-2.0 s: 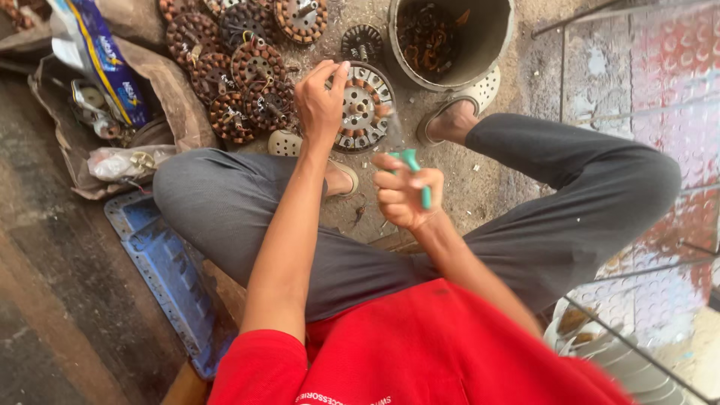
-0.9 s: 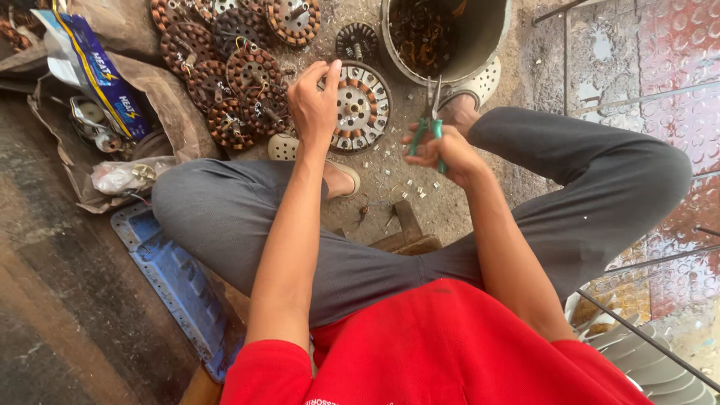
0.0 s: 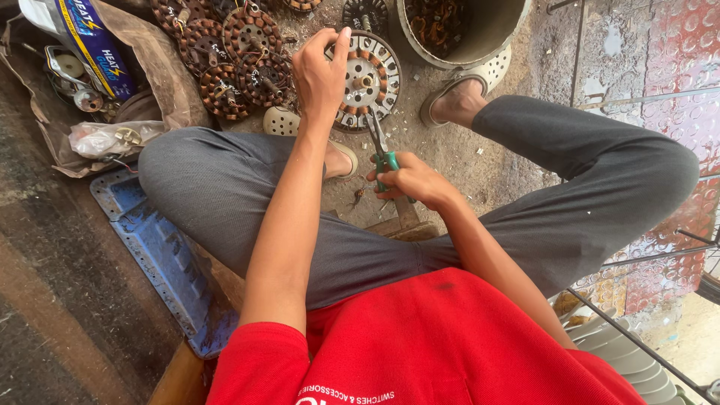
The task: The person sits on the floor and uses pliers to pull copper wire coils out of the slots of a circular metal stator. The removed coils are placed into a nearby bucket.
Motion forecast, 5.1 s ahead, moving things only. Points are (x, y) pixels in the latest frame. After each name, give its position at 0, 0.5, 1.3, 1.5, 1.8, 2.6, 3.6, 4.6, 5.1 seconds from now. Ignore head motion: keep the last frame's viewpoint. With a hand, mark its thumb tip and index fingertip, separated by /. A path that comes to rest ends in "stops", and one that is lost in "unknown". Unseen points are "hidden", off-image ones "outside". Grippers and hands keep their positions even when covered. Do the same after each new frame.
green-handled pliers: (382, 155) (391, 153) (398, 151) (403, 151) (405, 142) (400, 141) (415, 142) (414, 137) (410, 135)
copper wire coil: hidden hidden (375, 115) (377, 114) (379, 110) (370, 109) (408, 109) (397, 111) (382, 103)
left hand: (345, 31)/(343, 46) (350, 41)/(333, 43) (371, 62)/(325, 47) stops
right hand: (382, 176)/(373, 161) (385, 162)/(384, 173) (405, 171)/(374, 162) (399, 178)/(385, 164) (410, 154)/(415, 145) (410, 156)/(406, 136) (403, 148)/(416, 139) (408, 146)/(422, 136) (419, 149)/(424, 138)

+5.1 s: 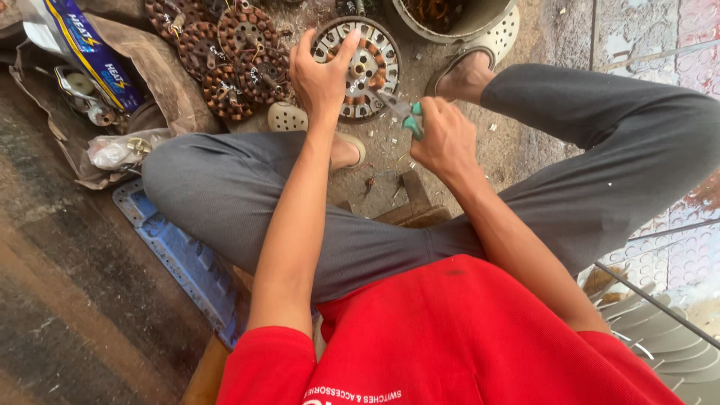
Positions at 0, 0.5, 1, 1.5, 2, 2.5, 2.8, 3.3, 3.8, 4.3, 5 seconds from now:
green-handled pliers: (408, 113) (419, 114) (419, 131) (421, 137) (457, 105) (461, 49) (435, 85) (394, 149) (409, 150) (414, 142) (419, 108)
copper wire coil: (377, 82) (385, 79) (403, 73) (421, 66) (439, 60) hidden hidden hidden hidden hidden hidden
left hand: (355, 40)/(312, 32) (341, 44)/(330, 19) (386, 112)/(392, 104) (400, 107)/(396, 109) (418, 133)/(431, 119) (413, 126)/(416, 111) (371, 70)/(376, 59) (364, 88)/(368, 61) (372, 84)/(365, 71) (331, 68)/(330, 47) (342, 38)/(319, 27)
right hand: (420, 125)/(424, 114) (431, 129)/(431, 111) (428, 143)/(432, 126) (440, 152)/(432, 124) (452, 122)/(462, 108) (452, 84)/(451, 70) (434, 116)/(423, 93) (401, 178)/(392, 160) (412, 178)/(405, 161) (424, 166)/(414, 147) (451, 126)/(426, 101)

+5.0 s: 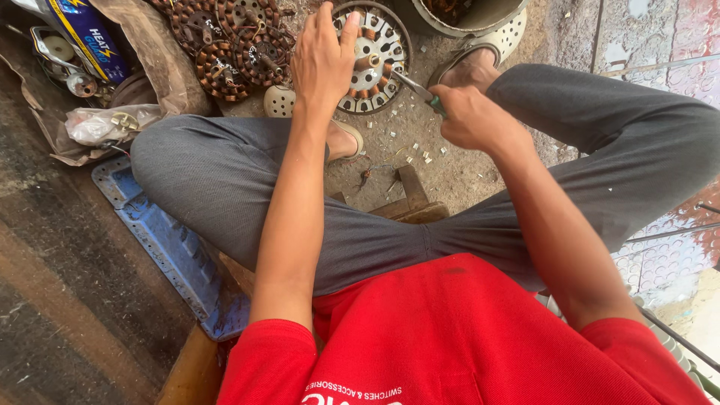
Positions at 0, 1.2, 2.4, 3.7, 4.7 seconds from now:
green-handled pliers: (428, 96) (423, 85) (417, 99) (489, 45) (427, 101)
right hand: (459, 116)/(434, 89) (417, 95)/(427, 94) (416, 114)/(424, 102) (467, 76)/(445, 48) (424, 115)/(432, 123)

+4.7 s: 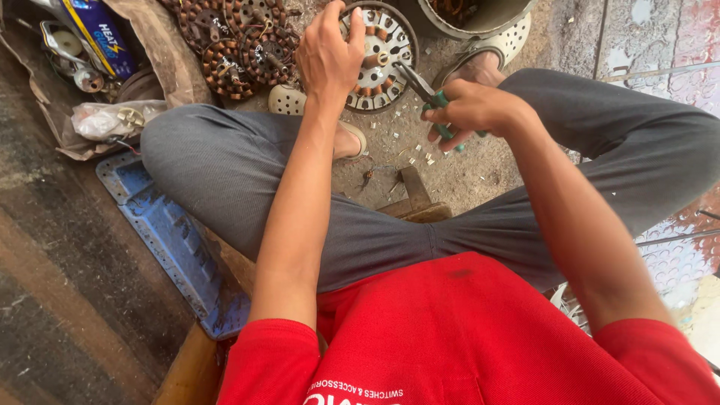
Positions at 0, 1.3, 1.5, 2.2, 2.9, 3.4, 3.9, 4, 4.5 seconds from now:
green-handled pliers: (432, 99) (463, 66) (450, 79) (449, 79) (447, 77) (437, 60) (427, 58) (446, 39) (433, 97)
left hand: (356, 12)/(343, 8) (357, 9)/(347, 7) (355, 3)/(343, 5) (348, 5)/(345, 19) (347, 10)/(337, 24) (347, 9)/(335, 29) (349, 4)/(344, 18) (351, 3)/(342, 17) (347, 7)/(338, 27)
right hand: (430, 113)/(437, 121) (457, 86)/(479, 89) (452, 94)/(462, 85) (452, 97)/(457, 78) (451, 90)/(462, 80) (462, 77)/(481, 67) (466, 78)/(481, 62) (461, 87)/(489, 53) (446, 112)/(435, 103)

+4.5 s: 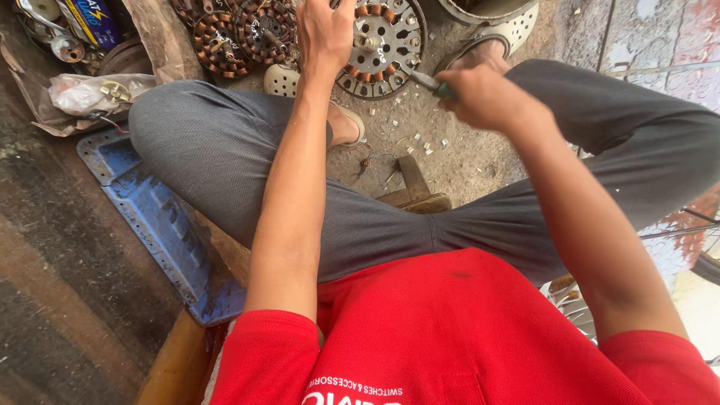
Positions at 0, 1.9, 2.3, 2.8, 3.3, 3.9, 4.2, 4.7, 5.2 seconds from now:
green-handled pliers: (434, 85) (424, 104) (421, 97) (414, 103) (418, 107) (524, 27) (460, 77) (434, 105) (431, 100)
copper wire coil: (391, 70) (391, 70) (395, 63) (392, 64) (404, 59) hidden hidden hidden hidden
right hand: (447, 102)/(436, 92) (418, 111)/(419, 106) (423, 102)/(396, 116) (420, 135)/(417, 110) (406, 151)/(400, 115) (495, 105)/(485, 30) (446, 96)/(437, 73) (438, 129)/(417, 123) (439, 118)/(416, 120)

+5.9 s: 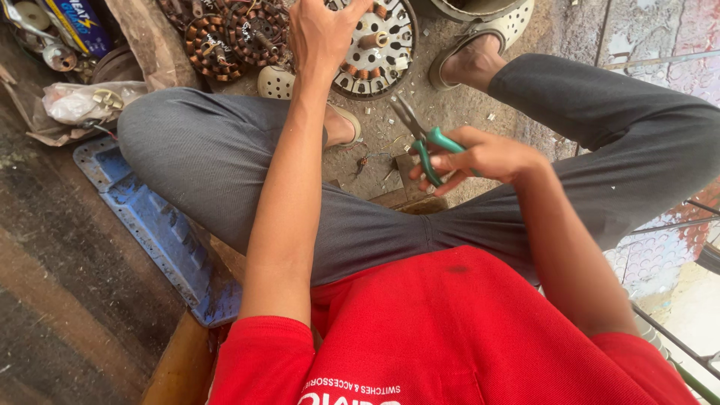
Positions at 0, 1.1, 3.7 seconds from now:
green-handled pliers: (421, 136) (395, 119) (388, 115)
right hand: (431, 161)/(415, 159) (396, 132)/(373, 136) (406, 150)/(370, 124)

